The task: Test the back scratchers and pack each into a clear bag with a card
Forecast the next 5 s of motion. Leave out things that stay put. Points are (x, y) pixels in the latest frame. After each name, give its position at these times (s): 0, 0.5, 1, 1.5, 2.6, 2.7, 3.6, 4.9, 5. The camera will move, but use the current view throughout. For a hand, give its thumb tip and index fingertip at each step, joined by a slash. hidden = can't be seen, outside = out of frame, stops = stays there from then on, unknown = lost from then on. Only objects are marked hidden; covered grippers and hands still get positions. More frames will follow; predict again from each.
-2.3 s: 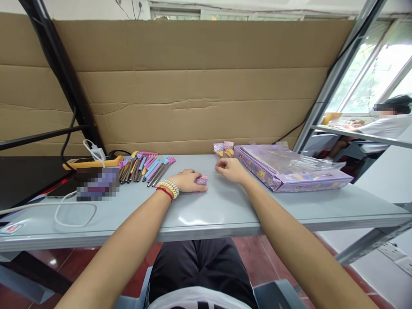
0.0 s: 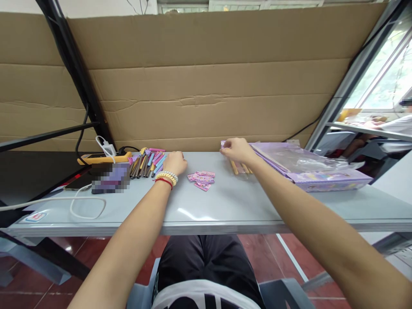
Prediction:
left hand: (183, 161)/(183, 160) (170, 167)/(168, 162) (175, 169)/(173, 165) (176, 169)/(174, 166) (151, 162)/(143, 161) (150, 162)/(143, 161) (210, 164)/(211, 160) (168, 164)/(164, 163) (177, 161)/(174, 162)
right hand: (223, 150)/(224, 150) (213, 164)/(211, 167) (210, 166)/(209, 169) (209, 170)/(208, 172) (208, 170)/(208, 172) (208, 170)/(208, 172) (207, 152)/(207, 168) (207, 152)/(207, 160) (208, 151)/(208, 158)

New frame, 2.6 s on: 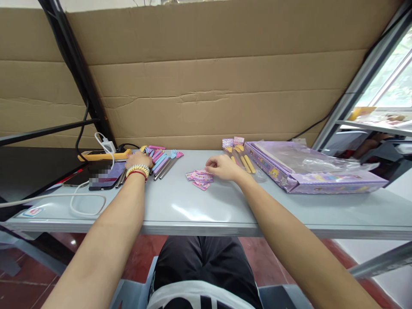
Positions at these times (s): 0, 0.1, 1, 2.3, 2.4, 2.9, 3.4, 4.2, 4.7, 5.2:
purple telescopic back scratcher: hidden hidden (218, 153) (218, 153) (219, 152) (224, 149) stops
left hand: (150, 160)/(142, 158) (149, 160)/(142, 158) (209, 162)/(211, 158) (167, 162)/(163, 161) (176, 159)/(173, 160) (189, 162)/(187, 162) (188, 163)/(188, 163) (198, 155)/(185, 165) stops
right hand: (207, 169)/(207, 171) (207, 169)/(207, 171) (205, 150)/(206, 166) (205, 150)/(207, 158) (207, 149)/(207, 156) (218, 141)/(218, 148) (221, 140)/(220, 148) (226, 142)/(224, 146) (221, 146)/(221, 148) (219, 146)/(220, 149)

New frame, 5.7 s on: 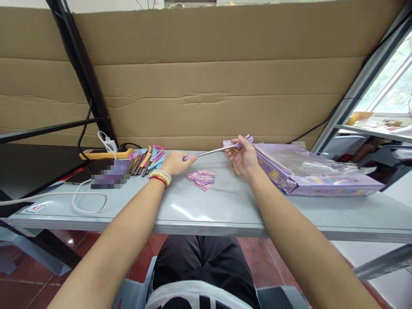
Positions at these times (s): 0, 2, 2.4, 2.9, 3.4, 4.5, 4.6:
purple telescopic back scratcher: (219, 149) (234, 161) (232, 163) (232, 164) (238, 170) (233, 170) (233, 169)
left hand: (196, 157)/(184, 166) (204, 164)/(209, 166) (209, 169)/(216, 169) (214, 174)/(221, 175) (234, 197)/(232, 198) (228, 191)/(229, 192) (228, 190)/(228, 191)
right hand: (237, 136)/(233, 142) (251, 147)/(251, 152) (242, 151)/(243, 154) unknown

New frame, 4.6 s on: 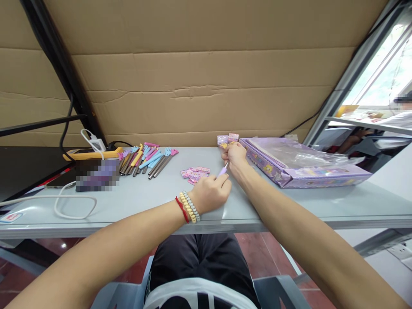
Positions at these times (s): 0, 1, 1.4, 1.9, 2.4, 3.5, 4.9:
purple telescopic back scratcher: (227, 165) (227, 161) (225, 164) (228, 167) (227, 167) (216, 152) (205, 150)
left hand: (223, 187)/(223, 188) (229, 184)/(228, 185) (226, 184)/(226, 185) (227, 185)/(227, 186) (228, 184)/(226, 184) (211, 162)/(207, 167) (197, 156)/(199, 155)
right hand: (225, 153)/(235, 149) (228, 107)/(224, 132) (220, 120)/(226, 133) (226, 120)/(231, 134) (225, 120)/(230, 134) (220, 142)/(218, 144) (205, 173)/(205, 172)

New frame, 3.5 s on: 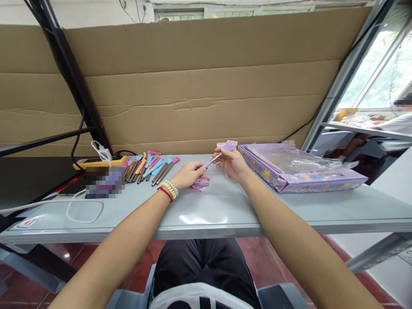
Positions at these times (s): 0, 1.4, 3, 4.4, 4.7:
purple telescopic back scratcher: (214, 159) (205, 157) (196, 163) stops
long clear plastic bag: hidden hidden hidden (286, 157) (270, 160)
left hand: (210, 169)/(206, 174) (197, 163)/(199, 162) (195, 165)/(192, 170) stops
right hand: (218, 149)/(216, 151) (205, 179)/(206, 178) (291, 164)/(297, 165) (293, 166)/(294, 163) unknown

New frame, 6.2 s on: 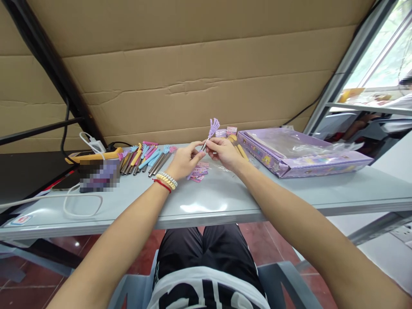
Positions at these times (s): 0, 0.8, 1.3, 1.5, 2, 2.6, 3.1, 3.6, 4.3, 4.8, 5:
purple telescopic back scratcher: (205, 144) (220, 155) (222, 150) (220, 147) (213, 149) (212, 152) (211, 149) (209, 149) (209, 148) (208, 152) (208, 152)
long clear plastic bag: (218, 167) (207, 166) (194, 144) (187, 130) (154, 123) (163, 131) (184, 139) (187, 140) (179, 135) (171, 134) (172, 130)
left hand: (204, 153)/(204, 144) (195, 164)/(197, 166) (198, 155)/(194, 163) (205, 154)/(198, 164) (186, 142)/(184, 149) (181, 135)/(180, 144) (192, 140)/(188, 149) (200, 144)/(194, 153) (206, 151)/(198, 160) (210, 157)/(198, 164) (209, 154)/(203, 160)
right hand: (204, 141)/(207, 148) (216, 174)/(222, 164) (214, 161)/(219, 154) (209, 156)/(215, 151) (209, 152)/(210, 156) (211, 154)/(215, 157) (209, 151)/(210, 149) (207, 144)/(206, 140) (206, 146)/(205, 145) (208, 144)/(202, 147) (211, 141)/(201, 147)

